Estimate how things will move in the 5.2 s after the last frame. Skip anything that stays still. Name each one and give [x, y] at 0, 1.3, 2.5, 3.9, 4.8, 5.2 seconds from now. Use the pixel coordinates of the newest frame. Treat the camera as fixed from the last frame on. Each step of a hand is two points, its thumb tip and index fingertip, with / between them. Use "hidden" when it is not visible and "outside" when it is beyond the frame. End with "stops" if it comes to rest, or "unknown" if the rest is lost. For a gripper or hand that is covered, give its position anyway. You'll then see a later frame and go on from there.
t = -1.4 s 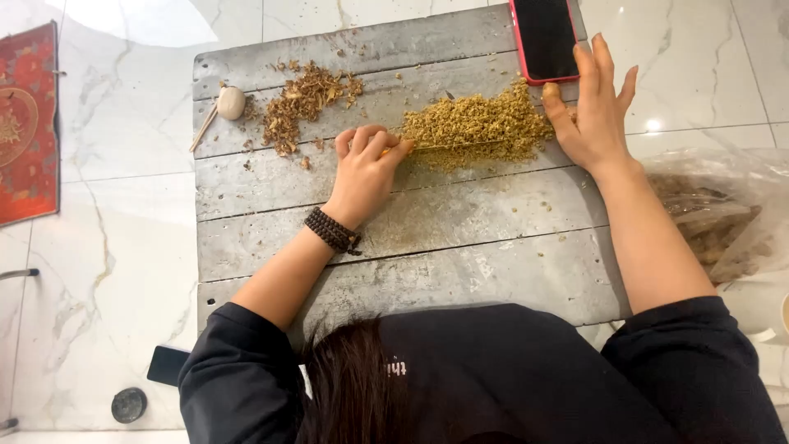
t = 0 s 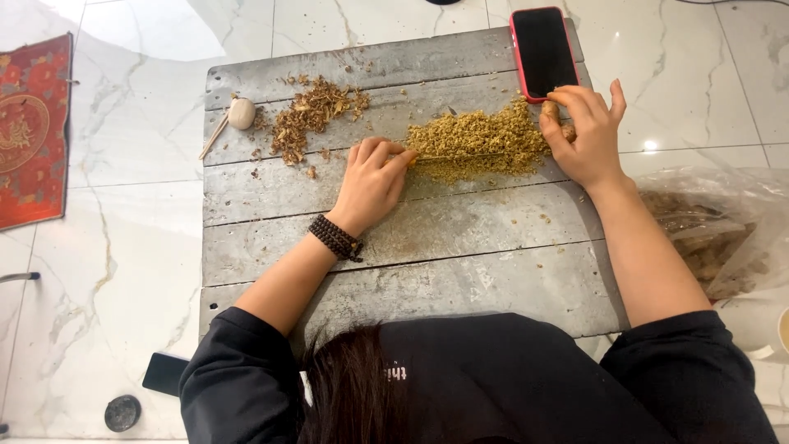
left hand: [404, 167]/[412, 151] [402, 167]/[414, 159] [401, 156]/[413, 151] [401, 152]/[405, 134] [392, 148]/[402, 144] [392, 151]/[407, 145]
right hand: [545, 116]/[548, 97] [495, 155]/[506, 151] stops

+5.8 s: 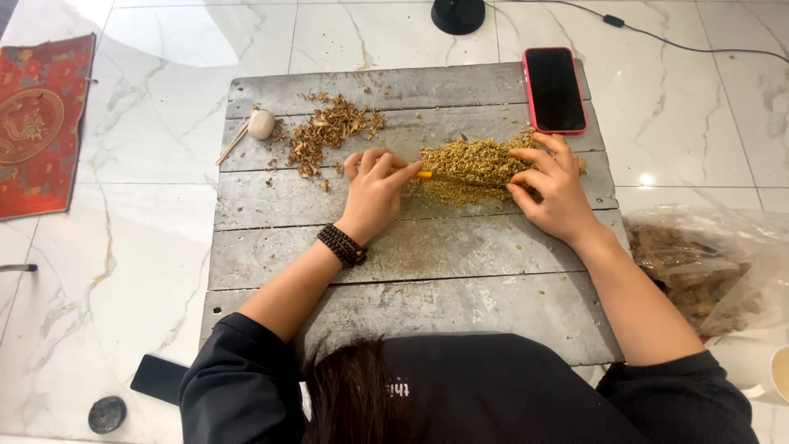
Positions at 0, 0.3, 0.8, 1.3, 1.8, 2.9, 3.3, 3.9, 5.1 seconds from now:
right hand: [509, 182]/[516, 183] [509, 182]/[516, 183] [510, 183]/[516, 185] [510, 183]/[515, 185] [506, 182]/[510, 180] [507, 186]/[510, 185] [506, 186]/[508, 186] [509, 185]/[508, 182] [507, 175]/[528, 141]

